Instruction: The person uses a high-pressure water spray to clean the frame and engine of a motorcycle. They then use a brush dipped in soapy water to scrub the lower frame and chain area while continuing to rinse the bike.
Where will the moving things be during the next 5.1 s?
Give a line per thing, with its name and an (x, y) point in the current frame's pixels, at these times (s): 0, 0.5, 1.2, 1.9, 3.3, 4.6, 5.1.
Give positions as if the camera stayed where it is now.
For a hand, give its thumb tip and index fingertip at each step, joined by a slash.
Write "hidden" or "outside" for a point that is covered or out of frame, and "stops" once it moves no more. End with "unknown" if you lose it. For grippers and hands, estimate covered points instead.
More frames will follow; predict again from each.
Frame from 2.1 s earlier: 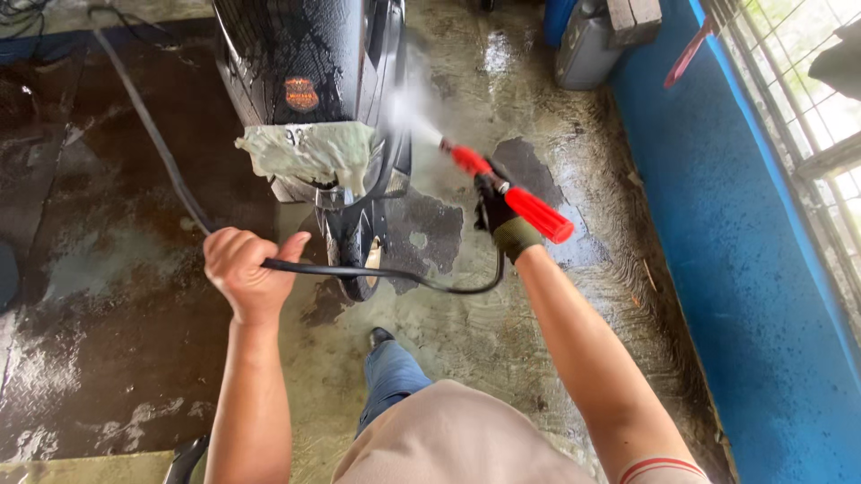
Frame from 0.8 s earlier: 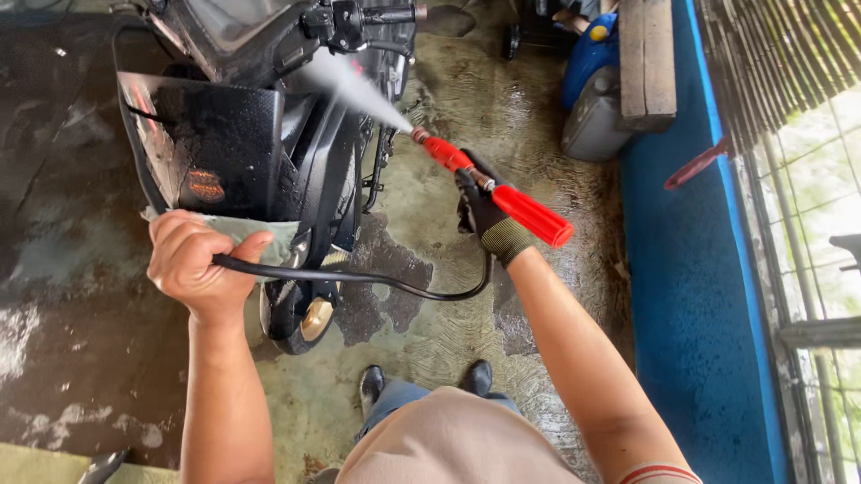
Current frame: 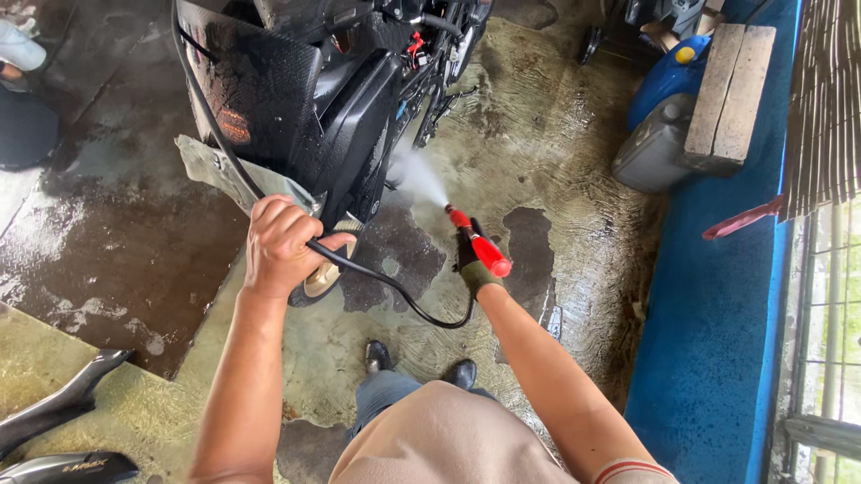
red pressure washer spray gun: (475, 239) (493, 214) (555, 181) (508, 237) (527, 195) (499, 219) (494, 221)
black pressure hose: (370, 273) (379, 257) (432, 246) (424, 261) (460, 258) (451, 258) (447, 259)
left hand: (352, 234)/(313, 236) (351, 217)/(313, 223) (398, 219)/(377, 223) (607, 290)/(605, 212) (542, 291)/(526, 270) (518, 286)/(522, 280) (516, 286)/(520, 278)
right hand: (458, 228)/(468, 216) (479, 209)/(482, 210) (532, 177)/(529, 185) (520, 218)/(511, 225) (513, 200)/(511, 194) (488, 221)/(486, 217) (483, 208)/(483, 222)

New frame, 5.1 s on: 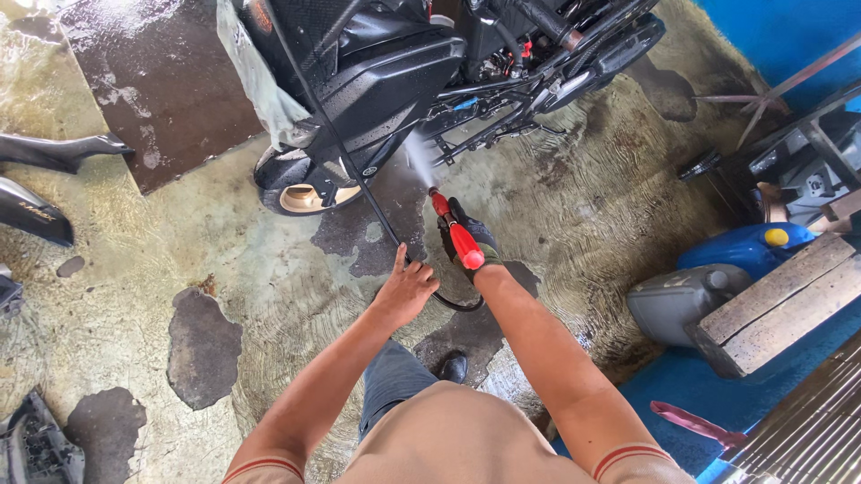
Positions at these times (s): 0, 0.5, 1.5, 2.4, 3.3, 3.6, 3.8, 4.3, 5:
red pressure washer spray gun: (452, 225) (451, 228) (464, 225) (466, 221) (485, 215) (472, 210) (460, 211) (454, 213) (523, 219)
right hand: (450, 205)/(443, 219) (441, 223)/(446, 203) (449, 218)/(455, 198) (459, 212)/(467, 198) (475, 207)/(483, 194) (460, 204)/(469, 186) (454, 200)/(452, 198) (448, 200)/(451, 197) (512, 212)/(529, 198)

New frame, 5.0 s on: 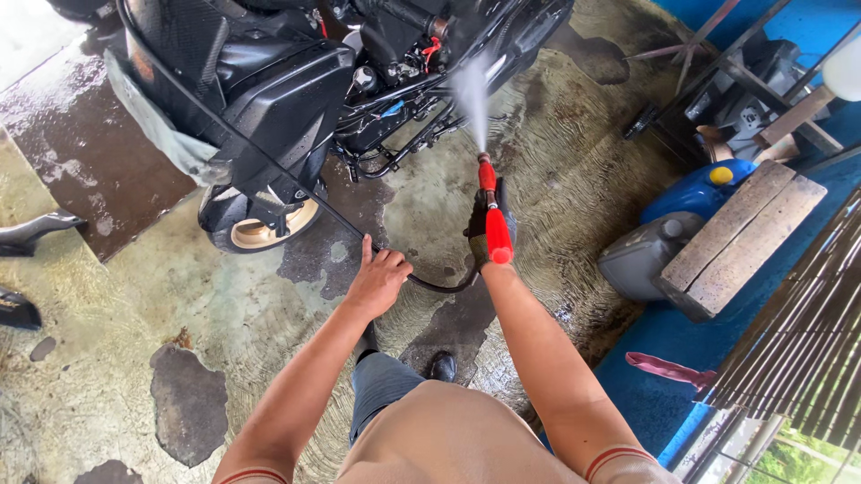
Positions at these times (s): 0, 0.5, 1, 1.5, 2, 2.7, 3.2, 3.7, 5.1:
red pressure washer spray gun: (492, 206) (492, 217) (492, 217) (494, 224) (494, 230) (520, 236) (521, 237) (509, 231) (502, 230)
right hand: (480, 200)/(497, 183) (481, 200)/(482, 203) (480, 208)/(483, 204) (481, 212)/(483, 212) (481, 217)/(481, 220) (517, 219)/(527, 215) (518, 216)/(520, 211) (500, 216)/(502, 217) (493, 218)/(482, 231)

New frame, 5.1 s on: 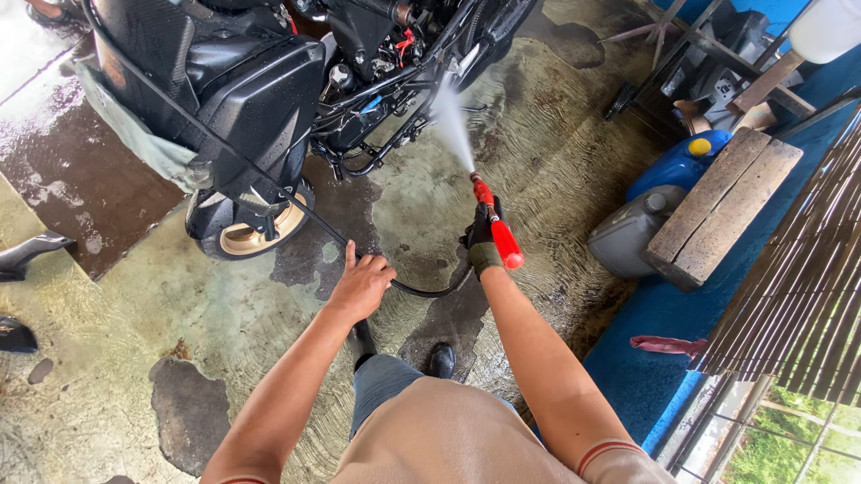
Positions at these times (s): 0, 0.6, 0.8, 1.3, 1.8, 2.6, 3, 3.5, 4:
red pressure washer spray gun: (494, 218) (512, 227) (508, 225) (495, 208) (477, 209) (488, 182) (487, 227) (372, 262) (281, 225)
black pressure hose: (334, 234) (333, 233) (334, 235) (334, 230) (334, 237) (332, 225) (319, 255) (231, 294) (125, 263)
left hand: (384, 283)/(390, 281) (387, 283)/(391, 280) (387, 285)/(391, 280) (385, 282)/(390, 278) (384, 286)/(390, 281) (388, 276)/(388, 264) (275, 199)/(256, 180) (177, 175)/(166, 131) (17, 93)/(22, 26)
right hand: (483, 206)/(474, 220) (505, 213)/(495, 220) (496, 211)/(487, 221) (482, 201)/(479, 207) (461, 199)/(459, 204) (463, 181)/(461, 191) (445, 214)/(448, 198) (339, 259)/(350, 215) (258, 219)/(286, 195)

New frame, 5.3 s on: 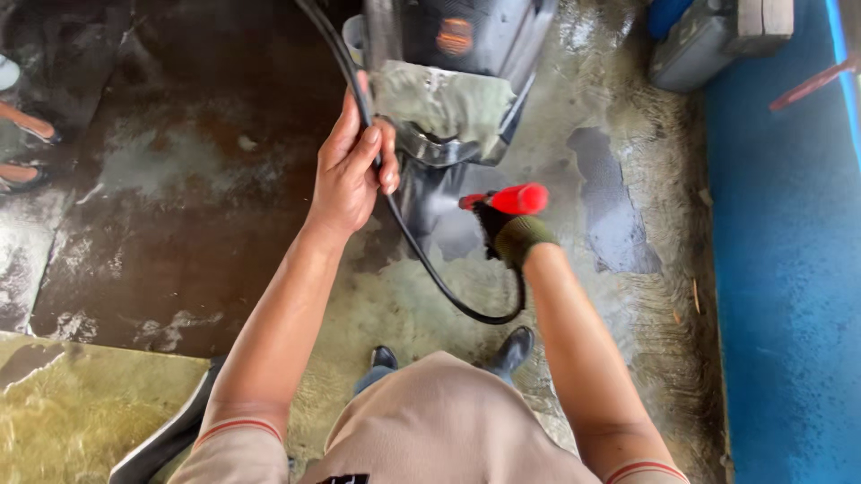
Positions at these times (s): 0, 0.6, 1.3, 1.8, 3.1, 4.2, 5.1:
red pressure washer spray gun: (498, 200) (329, 156) outside outside outside outside outside
black pressure hose: (410, 239) (254, 210) (211, 15) outside outside outside outside
left hand: (372, 133)/(355, 79) (226, 133)/(208, 98) (247, 5)/outside outside outside outside outside
right hand: (479, 186)/(488, 155) (316, 127)/(330, 91) outside outside outside outside outside

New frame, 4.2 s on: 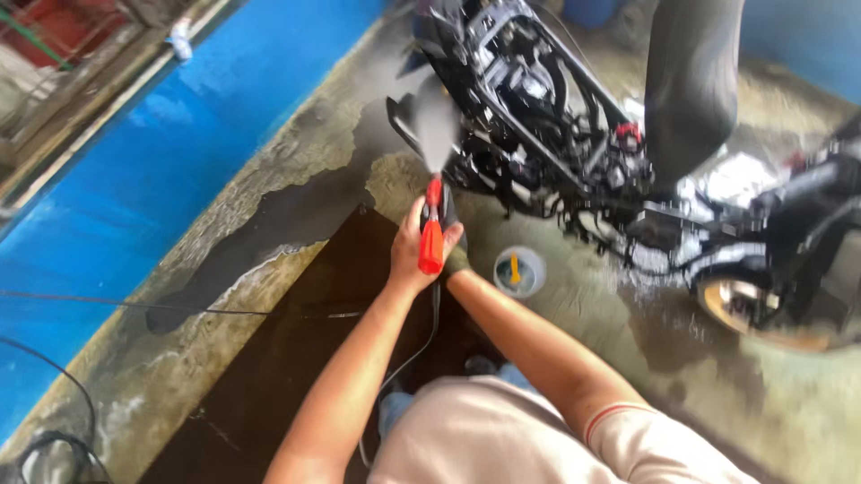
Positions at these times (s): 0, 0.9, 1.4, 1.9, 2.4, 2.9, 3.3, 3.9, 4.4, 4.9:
red pressure washer spray gun: (432, 222) (456, 207) (457, 168) (469, 120) (488, 105) (481, 117) (479, 155) (484, 143) (440, 153) (449, 187)
black pressure hose: (417, 352) (231, 259) hidden hidden hidden (350, 133) (411, 137) (337, 154) (334, 156) (330, 157)
left hand: (461, 225)/(420, 192) (472, 200)/(470, 186) (468, 166)/(478, 147) (476, 121)/(491, 106) (490, 96)/(505, 86) (493, 112)/(499, 114) (478, 172)/(494, 159) (495, 165)/(514, 148) (434, 156)/(454, 135) (447, 188)/(462, 169)
right hand: (462, 218)/(427, 203) (483, 221)/(487, 203) (477, 192)/(488, 186) (485, 170)/(500, 164) (484, 139)/(515, 132) (461, 152)/(491, 150) (447, 149)/(476, 134) (448, 122)/(471, 113) (425, 158)/(443, 146) (446, 231)/(464, 224)

